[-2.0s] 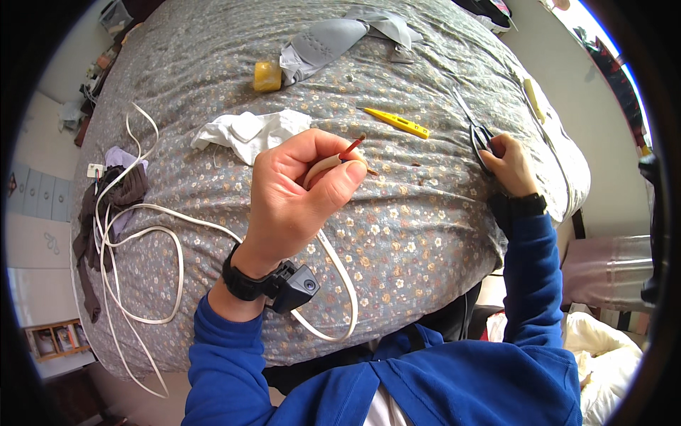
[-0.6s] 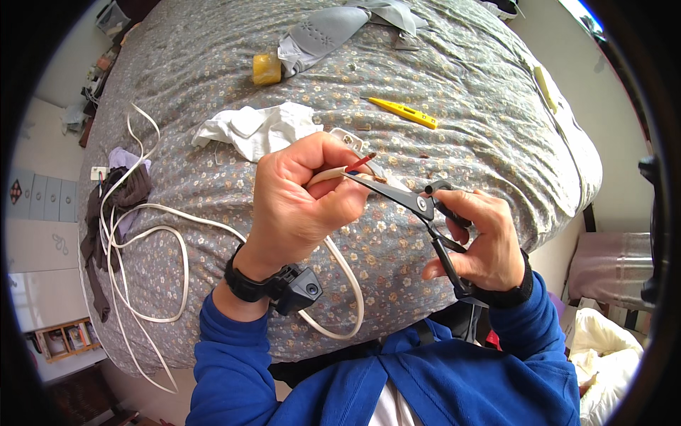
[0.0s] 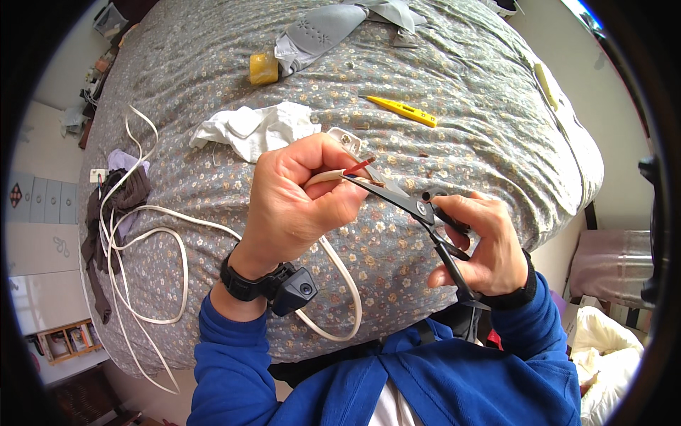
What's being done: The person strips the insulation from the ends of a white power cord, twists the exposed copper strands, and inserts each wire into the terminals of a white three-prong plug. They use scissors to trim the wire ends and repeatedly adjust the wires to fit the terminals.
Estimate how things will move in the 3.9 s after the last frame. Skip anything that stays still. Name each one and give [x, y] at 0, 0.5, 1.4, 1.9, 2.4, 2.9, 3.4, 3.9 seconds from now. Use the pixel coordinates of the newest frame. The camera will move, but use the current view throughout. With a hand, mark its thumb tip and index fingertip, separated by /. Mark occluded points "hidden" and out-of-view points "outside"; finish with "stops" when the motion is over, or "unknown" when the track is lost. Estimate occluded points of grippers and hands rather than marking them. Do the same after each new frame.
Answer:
white power cord: [347, 275] [346, 275] [346, 273] [345, 280] [345, 311] [337, 334] [344, 336] [326, 330]
black-handled scissors: [422, 210] [421, 210] [454, 156] stops
left hand: [359, 191]/[359, 170] [360, 189]/[361, 170] [355, 174]/[355, 164] [371, 178]/[368, 169] [377, 202]/[377, 175] [384, 217]/[391, 209] [382, 220]/[386, 212] [381, 200]/[390, 233]
right hand: [423, 291]/[433, 210] [418, 286]/[435, 211] [477, 152]/[488, 128] [377, 204]/[393, 166] [407, 208]/[413, 200] [400, 282]/[423, 212] [421, 225]/[387, 246] [442, 219]/[433, 201]

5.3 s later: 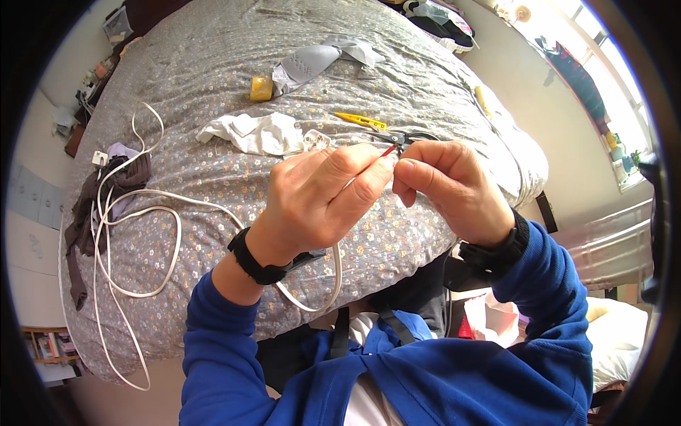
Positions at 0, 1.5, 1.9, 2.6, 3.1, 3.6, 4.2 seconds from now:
white power cord: [338, 272] [294, 282] [327, 266] [286, 211] [290, 208] [288, 219] [302, 203]
left hand: [370, 179]/[387, 162] [415, 274]/[425, 265] [380, 195]/[376, 193] [288, 150]/[288, 141] [284, 149]/[285, 140] [298, 168]/[297, 160] [311, 157]/[294, 128]
right hand: [399, 166]/[400, 191] [432, 273]/[440, 271] [411, 207]/[412, 162] [297, 143]/[310, 139] [326, 99]/[319, 145] [310, 165]/[316, 156] [310, 145]/[302, 142]

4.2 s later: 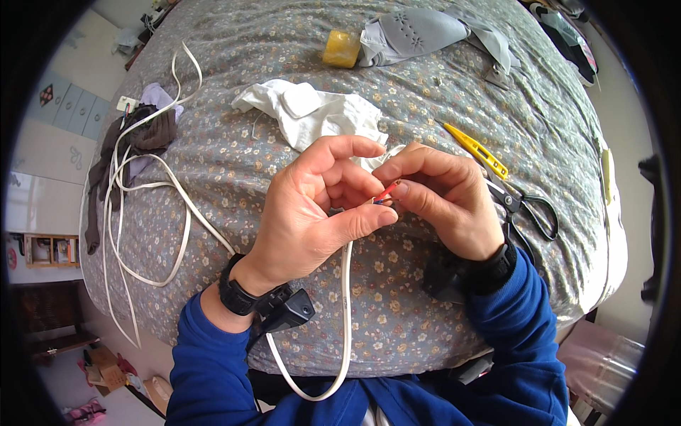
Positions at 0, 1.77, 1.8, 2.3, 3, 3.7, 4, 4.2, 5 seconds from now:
white power cord: [347, 290] [347, 303] [346, 301] [339, 282] [335, 283] [337, 291] stops
black-handled scissors: [510, 201] [461, 149] [447, 144] [417, 174] [418, 176] [408, 185] [414, 192] [417, 186] [410, 184]
left hand: [387, 215]/[376, 146] [336, 173]/[359, 157] [337, 176]/[359, 157] [331, 174]/[349, 150] [327, 170]/[344, 146] [343, 181]/[357, 165] [346, 189]/[353, 177] [348, 193]/[358, 179] [341, 183]/[353, 165]
right hand: [393, 188]/[382, 174] [452, 211]/[487, 171] [429, 208]/[469, 163] [400, 235]/[431, 171] [401, 241]/[429, 173] [388, 271]/[418, 181] [384, 259]/[419, 191] [385, 245]/[426, 188] [380, 259]/[415, 183]

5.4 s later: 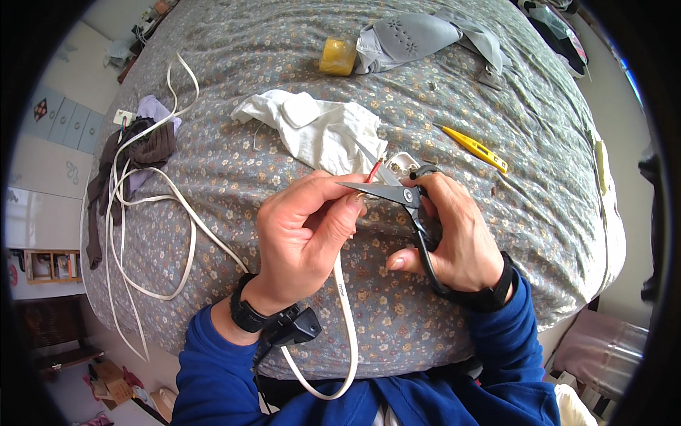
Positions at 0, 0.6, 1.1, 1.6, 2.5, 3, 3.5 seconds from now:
white power cord: [345, 298] [344, 301] [337, 306] [343, 296] [342, 330] [338, 301] [342, 306]
black-handled scissors: [410, 197] [416, 194] [478, 154] [411, 193] [456, 153] [413, 198] [411, 202]
left hand: [355, 198]/[363, 185] [348, 202]/[356, 196] [344, 205]/[354, 186] [337, 197]/[354, 176] [378, 246]/[393, 229] [347, 201]/[359, 183] [349, 205]/[358, 189]
right hand: [386, 268]/[418, 191] [386, 259]/[428, 192] [440, 180]/[481, 164] [380, 270]/[421, 187] [411, 201]/[459, 165] [382, 276]/[425, 192] [381, 280]/[422, 191]

